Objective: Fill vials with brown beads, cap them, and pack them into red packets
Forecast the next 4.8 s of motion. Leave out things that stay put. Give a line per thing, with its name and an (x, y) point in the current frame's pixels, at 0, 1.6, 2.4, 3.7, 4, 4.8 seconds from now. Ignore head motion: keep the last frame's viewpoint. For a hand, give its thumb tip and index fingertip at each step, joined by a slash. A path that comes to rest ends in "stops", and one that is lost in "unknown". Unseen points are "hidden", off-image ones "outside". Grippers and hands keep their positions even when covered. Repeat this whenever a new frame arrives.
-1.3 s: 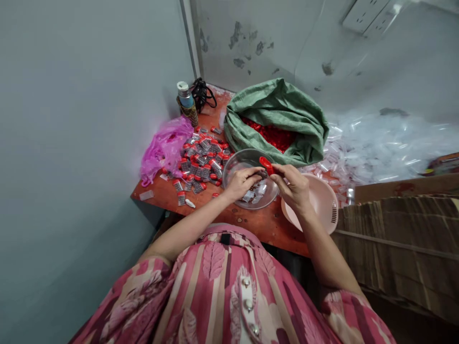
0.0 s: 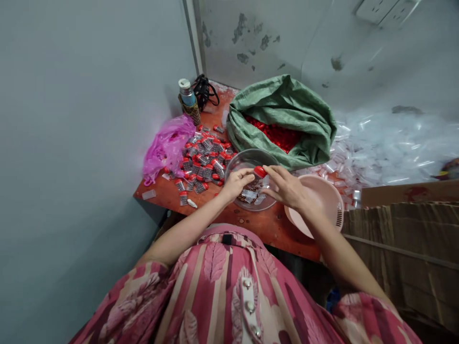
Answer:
small clear plastic vial: hidden (245, 190) (259, 174) (250, 179) (249, 177) (245, 173)
right hand: (263, 189)/(262, 166) (246, 193)/(244, 185) (262, 171)/(261, 164) (251, 184)/(251, 175) (253, 184)/(253, 178) (281, 139)/(284, 140)

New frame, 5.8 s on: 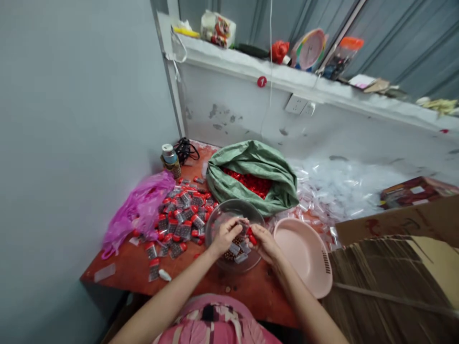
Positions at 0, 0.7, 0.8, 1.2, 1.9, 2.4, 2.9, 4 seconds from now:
small clear plastic vial: (242, 226) (236, 235) (235, 235) (235, 242) (236, 239) (240, 242) (225, 225) hidden
red flip cap: (252, 236) (248, 231) (240, 234) (240, 241) (245, 237) (245, 242) (228, 219) hidden
left hand: (241, 226)/(245, 221) (234, 240)/(240, 234) (235, 241)/(241, 234) (237, 243)/(242, 238) (236, 238)/(240, 231) (241, 244)/(247, 237) (222, 222)/(225, 215) (220, 258)/(213, 242)
right hand: (252, 226)/(249, 230) (249, 239)/(249, 224) (244, 241)/(242, 228) (243, 247)/(240, 238) (256, 241)/(252, 235) (247, 244)/(242, 242) (239, 234)/(236, 228) unknown

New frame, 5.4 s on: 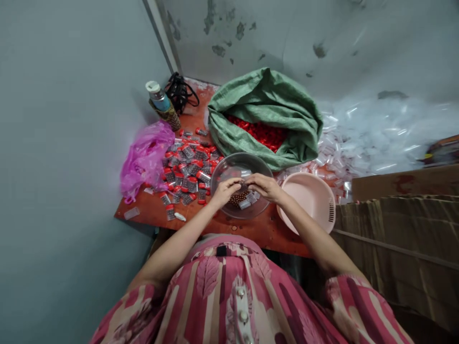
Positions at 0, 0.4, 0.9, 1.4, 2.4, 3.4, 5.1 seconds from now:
small clear plastic vial: (243, 183) (235, 179) (231, 177) (249, 168) (251, 192) (251, 200) hidden
red flip cap: hidden hidden hidden (269, 161) (262, 191) (257, 198) hidden
left hand: (241, 185)/(243, 180) (235, 182)/(237, 176) (231, 180)/(231, 174) (248, 170)/(252, 164) (249, 195)/(253, 187) (253, 202)/(258, 193) (217, 193)/(212, 182)
right hand: (250, 187)/(245, 184) (258, 175)/(255, 173) (274, 145)/(272, 144) (271, 168)/(266, 164) (264, 197)/(261, 185) (262, 208)/(259, 197) (243, 204)/(241, 205)

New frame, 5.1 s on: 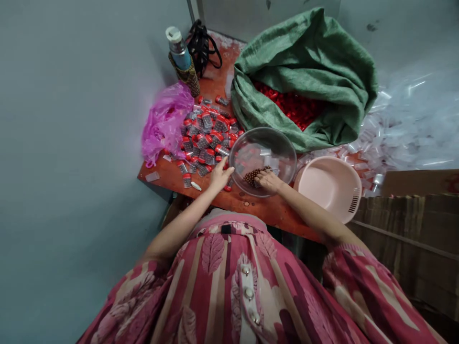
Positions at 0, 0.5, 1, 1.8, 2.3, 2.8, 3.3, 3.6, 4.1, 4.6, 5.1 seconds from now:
small clear plastic vial: (257, 179) (254, 163) (254, 178) (261, 159) (257, 157) (259, 147) (274, 147) (264, 159) (262, 167) (262, 153) (266, 162)
red flip cap: hidden hidden hidden hidden hidden (304, 106) (290, 140) (271, 156) (269, 165) (272, 149) (273, 161)
left hand: (234, 167)/(230, 156) (240, 177)/(231, 160) (237, 176)/(230, 159) (260, 163)/(264, 157) (257, 159)/(258, 154) (258, 147)/(260, 143) (272, 149)/(278, 143) (266, 160)/(272, 153) (265, 170)/(273, 162) (264, 152)/(267, 145) (269, 163)/(275, 158)
right hand: (258, 182)/(256, 183) (257, 163)/(255, 158) (251, 179)/(253, 178) (281, 158)/(278, 159) (303, 117)/(299, 114) (303, 106)/(306, 107) (292, 145)/(296, 134) (275, 162)/(273, 153) (271, 174)/(268, 168) (297, 159)/(292, 147) (277, 162)/(270, 161)

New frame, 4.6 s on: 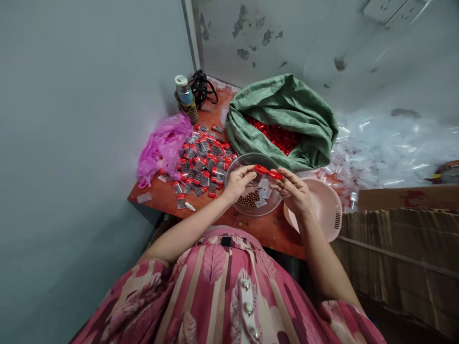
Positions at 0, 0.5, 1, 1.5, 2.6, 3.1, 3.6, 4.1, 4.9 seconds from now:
small clear plastic vial: (255, 174) (259, 182) (252, 175) (250, 174) (260, 224) (239, 186) (234, 189) (238, 190) (248, 192)
red flip cap: (264, 171) (265, 181) (255, 167) (252, 166) (282, 215) hidden hidden hidden hidden
left hand: (257, 174)/(259, 168) (262, 183)/(266, 178) (251, 170)/(253, 166) (251, 172)/(252, 166) (257, 223)/(266, 219) (238, 188)/(240, 180) (234, 193)/(235, 186) (240, 192)/(239, 182) (248, 196)/(250, 188)
right hand: (285, 179)/(279, 170) (268, 182)/(262, 181) (268, 163)/(252, 175) (260, 168)/(253, 173) (278, 220)/(282, 216) (257, 195)/(256, 196) (250, 194)/(249, 194) (250, 195)/(250, 195) (270, 183)/(265, 186)

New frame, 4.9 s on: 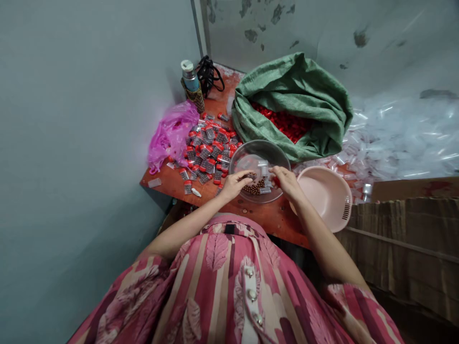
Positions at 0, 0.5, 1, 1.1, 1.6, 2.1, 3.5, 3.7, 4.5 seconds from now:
clear plastic bowl: (260, 171) (260, 171) (260, 171) (260, 171) (260, 171) (260, 171) (267, 169) (267, 167) (265, 162)
small clear plastic vial: (252, 177) (255, 178) (253, 182) (254, 183) (239, 163) (251, 162) hidden hidden hidden
red flip cap: hidden (267, 173) (260, 181) (259, 182) (244, 156) (255, 154) hidden hidden hidden
small clear plastic vial: hidden hidden hidden hidden hidden hidden (258, 184) (255, 179) (257, 170)
left hand: (251, 180)/(254, 173) (252, 179)/(257, 174) (253, 182)/(257, 179) (254, 182)/(257, 179) (240, 160)/(239, 157) (253, 158)/(252, 157) (238, 172)/(238, 158) unknown
right hand: (273, 167)/(269, 172) (267, 177)/(267, 167) (261, 185)/(257, 178) (260, 186)/(256, 179) (263, 174)/(264, 163) (250, 174)/(258, 147) (262, 189)/(259, 185) (258, 185)/(256, 179) (258, 165)/(255, 165)

